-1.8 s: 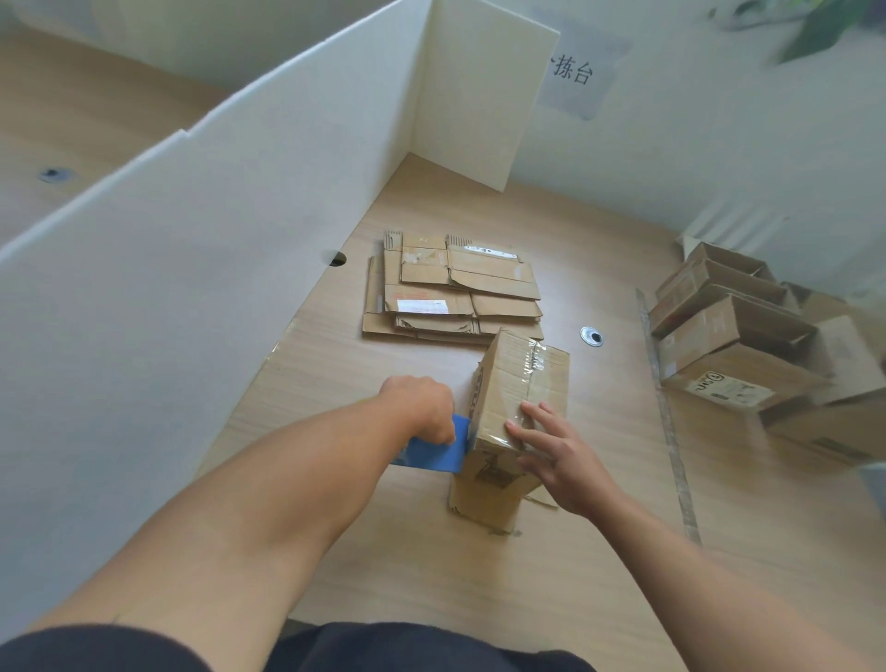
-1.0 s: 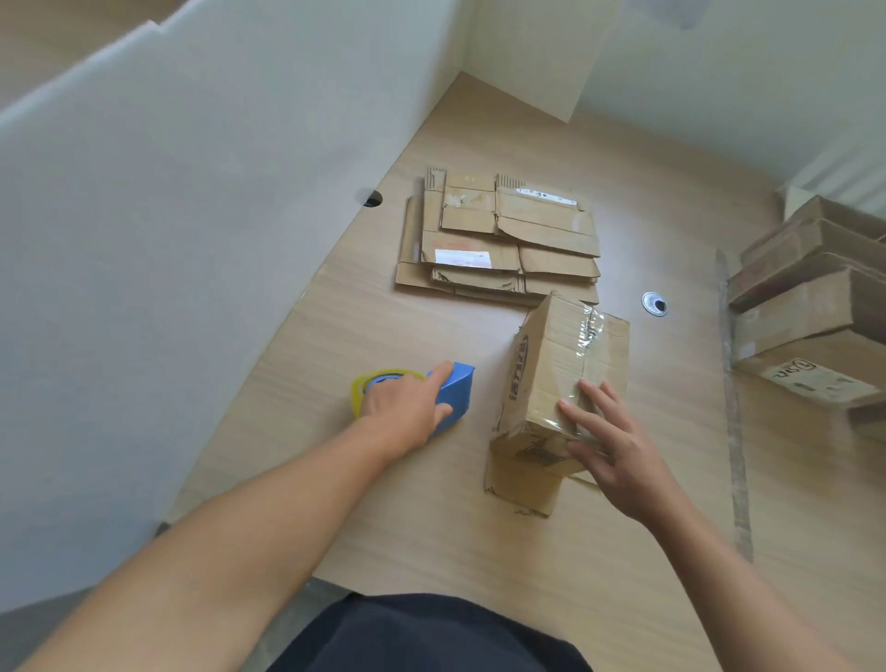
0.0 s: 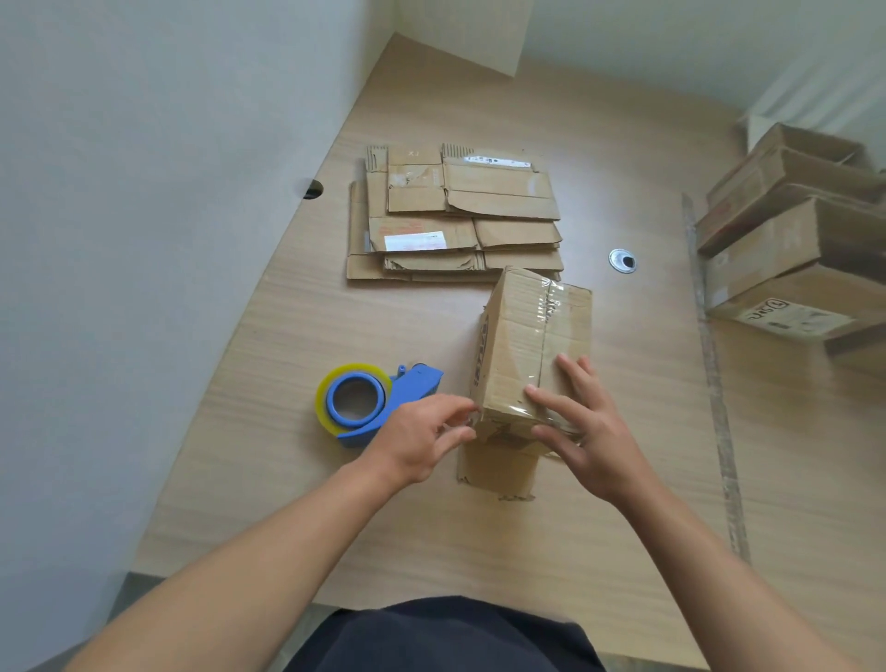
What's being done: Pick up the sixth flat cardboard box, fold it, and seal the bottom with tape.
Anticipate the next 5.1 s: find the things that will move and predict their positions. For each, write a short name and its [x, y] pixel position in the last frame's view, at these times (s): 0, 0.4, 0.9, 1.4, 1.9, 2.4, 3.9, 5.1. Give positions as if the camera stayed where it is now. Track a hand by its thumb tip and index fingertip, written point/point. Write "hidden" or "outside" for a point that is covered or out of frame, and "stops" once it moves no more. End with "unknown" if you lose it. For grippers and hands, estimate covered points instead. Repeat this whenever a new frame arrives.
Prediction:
cardboard box with black oval logo: [532, 367] [536, 365] [535, 368] [535, 373] [537, 376] [549, 378] [578, 428] [581, 428]
left hand: [470, 428]/[473, 405] [494, 420]/[483, 410] [497, 413]/[480, 409] [486, 403]/[481, 370] [502, 391]/[490, 384] [521, 394]/[501, 396] [558, 405]/[546, 363] [528, 409]/[511, 350]
right hand: [535, 428]/[527, 386] [536, 424]/[529, 390] [542, 420]/[535, 381] [545, 437]/[541, 401] [533, 434]/[542, 408] [546, 442]/[544, 407] [606, 440]/[599, 378] [601, 426]/[603, 395]

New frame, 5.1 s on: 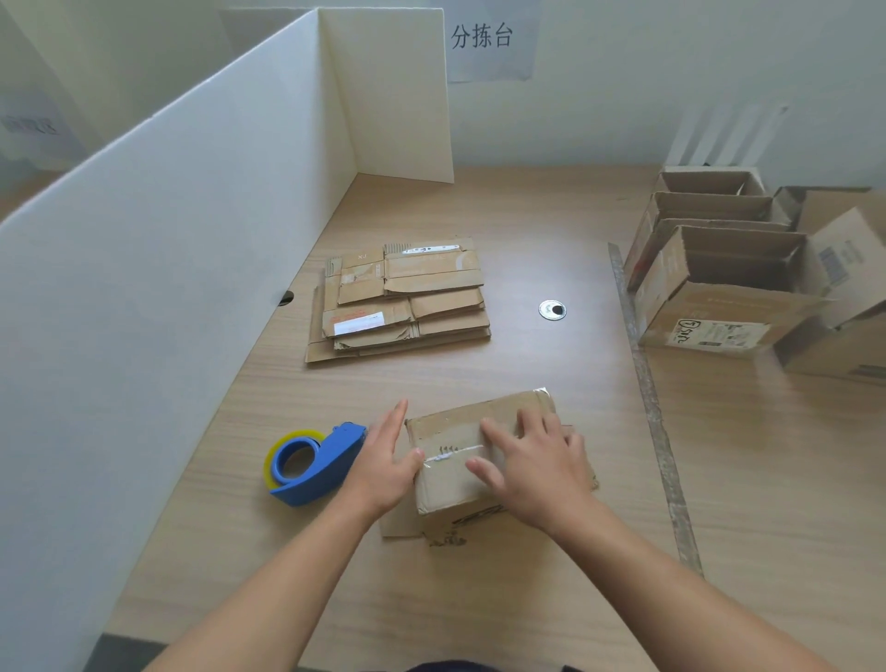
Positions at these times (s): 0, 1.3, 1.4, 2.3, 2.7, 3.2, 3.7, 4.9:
blue tape dispenser with yellow roll: [316, 463] [319, 458] [320, 458] [310, 459] [277, 452] [304, 444] [317, 439] [350, 453]
cardboard box with black oval logo: [482, 461] [446, 424] stops
left hand: [421, 447]/[406, 397] [333, 472]/[326, 420] [338, 475]/[335, 422] [309, 468]/[309, 412] [256, 487]/[268, 435] [286, 482]/[300, 427] [297, 477]/[308, 419] [363, 452]/[399, 437]
right hand: [471, 451]/[486, 426] [401, 450]/[412, 424] [397, 446]/[409, 424] [363, 441]/[358, 407] [323, 429]/[307, 401] [344, 426]/[328, 423] [348, 416]/[358, 422] [548, 472]/[550, 489]

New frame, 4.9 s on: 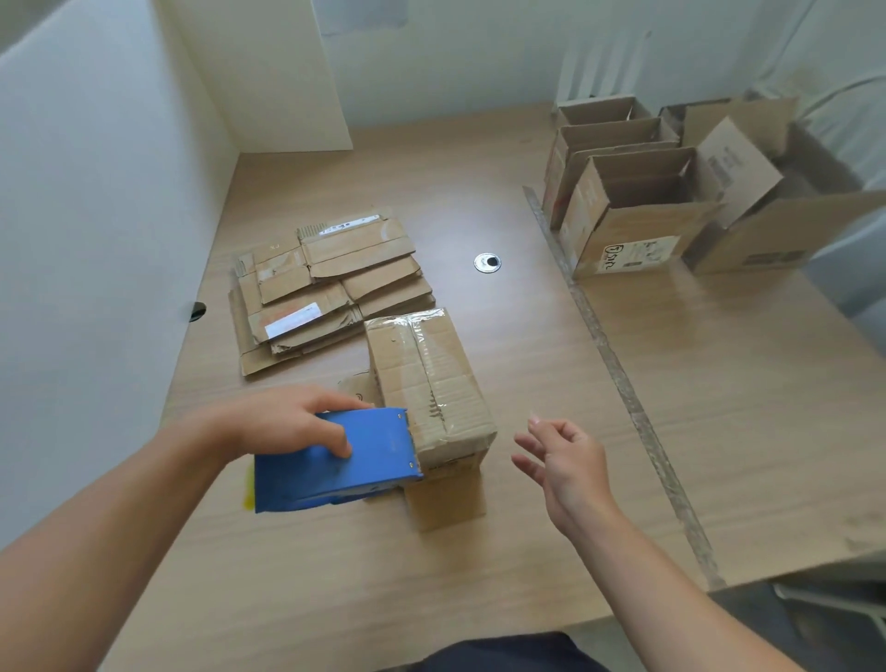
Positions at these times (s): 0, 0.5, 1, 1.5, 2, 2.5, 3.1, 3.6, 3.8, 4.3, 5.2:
blue tape dispenser with yellow roll: [332, 457] [329, 446] [323, 446] [321, 445] [323, 444] [322, 445] [323, 445] [322, 447] [320, 446] [302, 457] [313, 468]
cardboard box with black oval logo: [431, 402] [431, 402] [431, 402] [431, 402] [431, 402] [431, 402] [421, 394] [418, 395] [417, 394] [415, 394] [406, 393]
left hand: [351, 453]/[382, 426] [347, 439]/[376, 417] [343, 438]/[372, 418] [344, 439]/[372, 420] [342, 442]/[374, 417] [338, 438]/[372, 418] [343, 442]/[373, 420] [337, 443]/[370, 421] [335, 442]/[370, 420] [305, 454]/[345, 434] [332, 451]/[352, 441]
right hand: [530, 417]/[537, 433] [521, 421]/[525, 433] [476, 432]/[477, 449] [479, 441]/[481, 433] [469, 447]/[479, 439] [471, 448]/[471, 383] [466, 439]/[442, 404] [439, 453]/[427, 413] [421, 444]/[400, 396] [413, 439]/[400, 398] [390, 448]/[405, 403]

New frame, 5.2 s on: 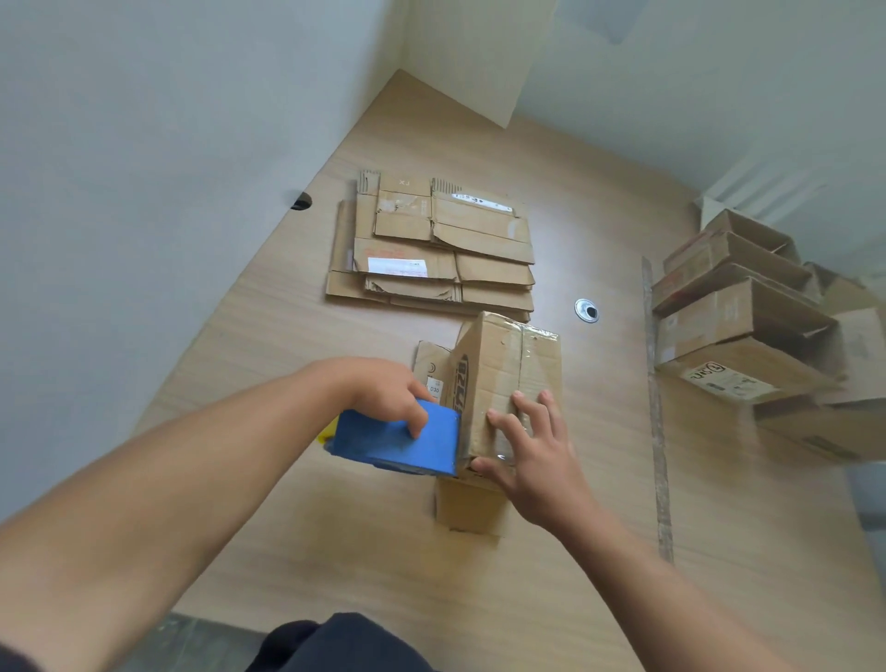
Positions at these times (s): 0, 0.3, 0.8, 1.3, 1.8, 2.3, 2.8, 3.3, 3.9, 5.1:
blue tape dispenser with yellow roll: [393, 435] [397, 435] [364, 422] [333, 433] [346, 437] stops
cardboard box with black oval logo: [504, 407] [496, 409] [488, 411] [493, 417] [515, 417] [537, 404] [558, 400] [573, 411] [580, 422] [535, 432]
left hand: [421, 429]/[434, 426] [435, 424]/[430, 420] [384, 428]/[408, 395] [366, 452]/[381, 399] [459, 454]/[461, 434] [489, 440]/[492, 429] [553, 406]/[542, 389] [549, 358]/[550, 336] [545, 388]/[561, 372] [480, 396]/[455, 375]
right hand: [478, 457]/[490, 413] [471, 455]/[489, 411] [474, 460]/[489, 410] [487, 466]/[495, 410] [509, 478]/[506, 418] [535, 448]/[533, 399] [577, 423]/[574, 387] [627, 409]/[623, 372] [617, 418]/[612, 393] [603, 400]/[600, 401]

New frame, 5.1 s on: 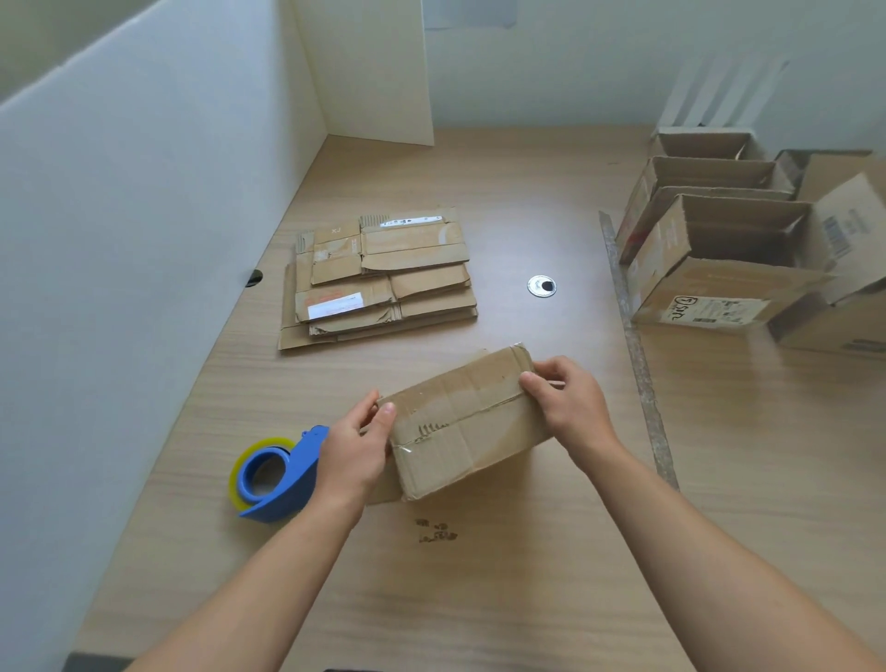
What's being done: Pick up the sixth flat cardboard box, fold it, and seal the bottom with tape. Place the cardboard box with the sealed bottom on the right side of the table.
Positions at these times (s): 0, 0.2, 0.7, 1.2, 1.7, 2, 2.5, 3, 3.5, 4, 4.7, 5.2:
cardboard box with black oval logo: [461, 424] [468, 419] [475, 381] [468, 405] [471, 416] [472, 411] [477, 414] [473, 417] [471, 413] [540, 400] [815, 446] [856, 392]
left hand: [388, 404]/[374, 391] [383, 406]/[383, 384] [407, 409]/[389, 370] [416, 435]/[391, 393] [420, 457]/[403, 383] [421, 465]/[406, 403] [411, 443]/[413, 397] [408, 449]/[372, 375] [420, 436]/[408, 418] [477, 406]/[477, 386] [709, 431]/[704, 391] [857, 393]/[832, 358]
right hand: [520, 374]/[523, 375] [545, 368]/[545, 354] [543, 403]/[543, 373] [543, 422]/[555, 370] [565, 399]/[557, 358] [540, 376]/[543, 331] [537, 334]/[533, 344] [598, 356]/[576, 349] [526, 462]/[537, 411] [600, 458]/[643, 410] outside outside

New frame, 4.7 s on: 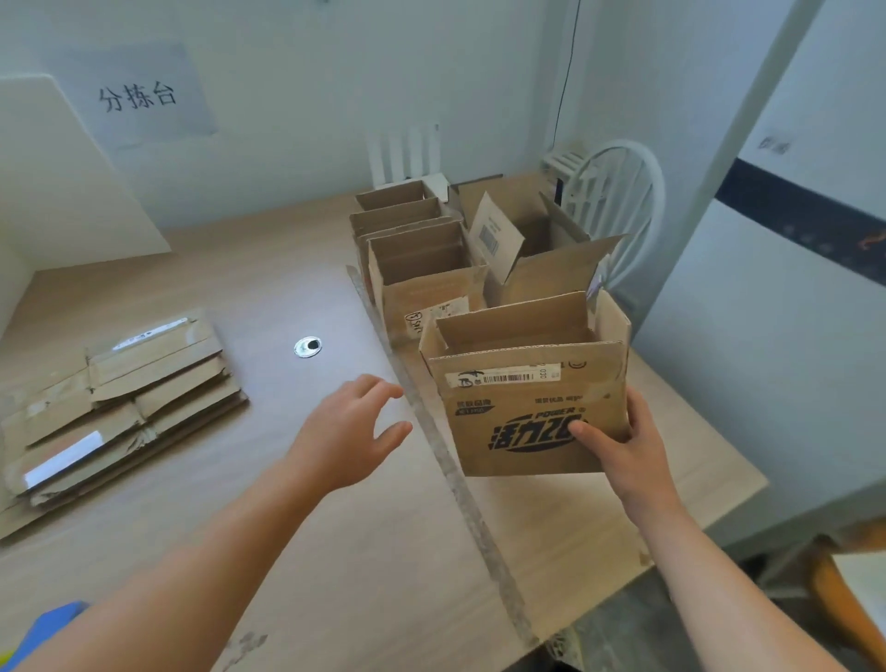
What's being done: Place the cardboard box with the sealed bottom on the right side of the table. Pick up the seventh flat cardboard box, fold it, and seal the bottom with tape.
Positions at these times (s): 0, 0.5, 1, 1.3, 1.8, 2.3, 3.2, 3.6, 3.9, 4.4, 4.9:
cardboard box with black oval logo: [530, 388] [559, 335] [554, 328] [548, 322] [549, 311] [549, 311] [549, 311] hidden hidden hidden hidden
left hand: [406, 419]/[400, 388] [515, 342]/[499, 323] [532, 324]/[508, 324] [533, 325]/[507, 326] [519, 343]/[503, 331] [389, 452]/[368, 427] [42, 575]/[31, 559] outside [20, 426]/[21, 424] [47, 411]/[42, 404] [14, 398]/[24, 398]
right hand: [569, 421]/[601, 378] [629, 329]/[643, 299] [613, 312]/[623, 293] [602, 318]/[617, 293] [635, 327]/[637, 333] [470, 416]/[474, 409] [190, 461]/[209, 441] [126, 409]/[152, 399] [138, 371]/[161, 365] [187, 340]/[206, 324] [182, 334]/[190, 327]

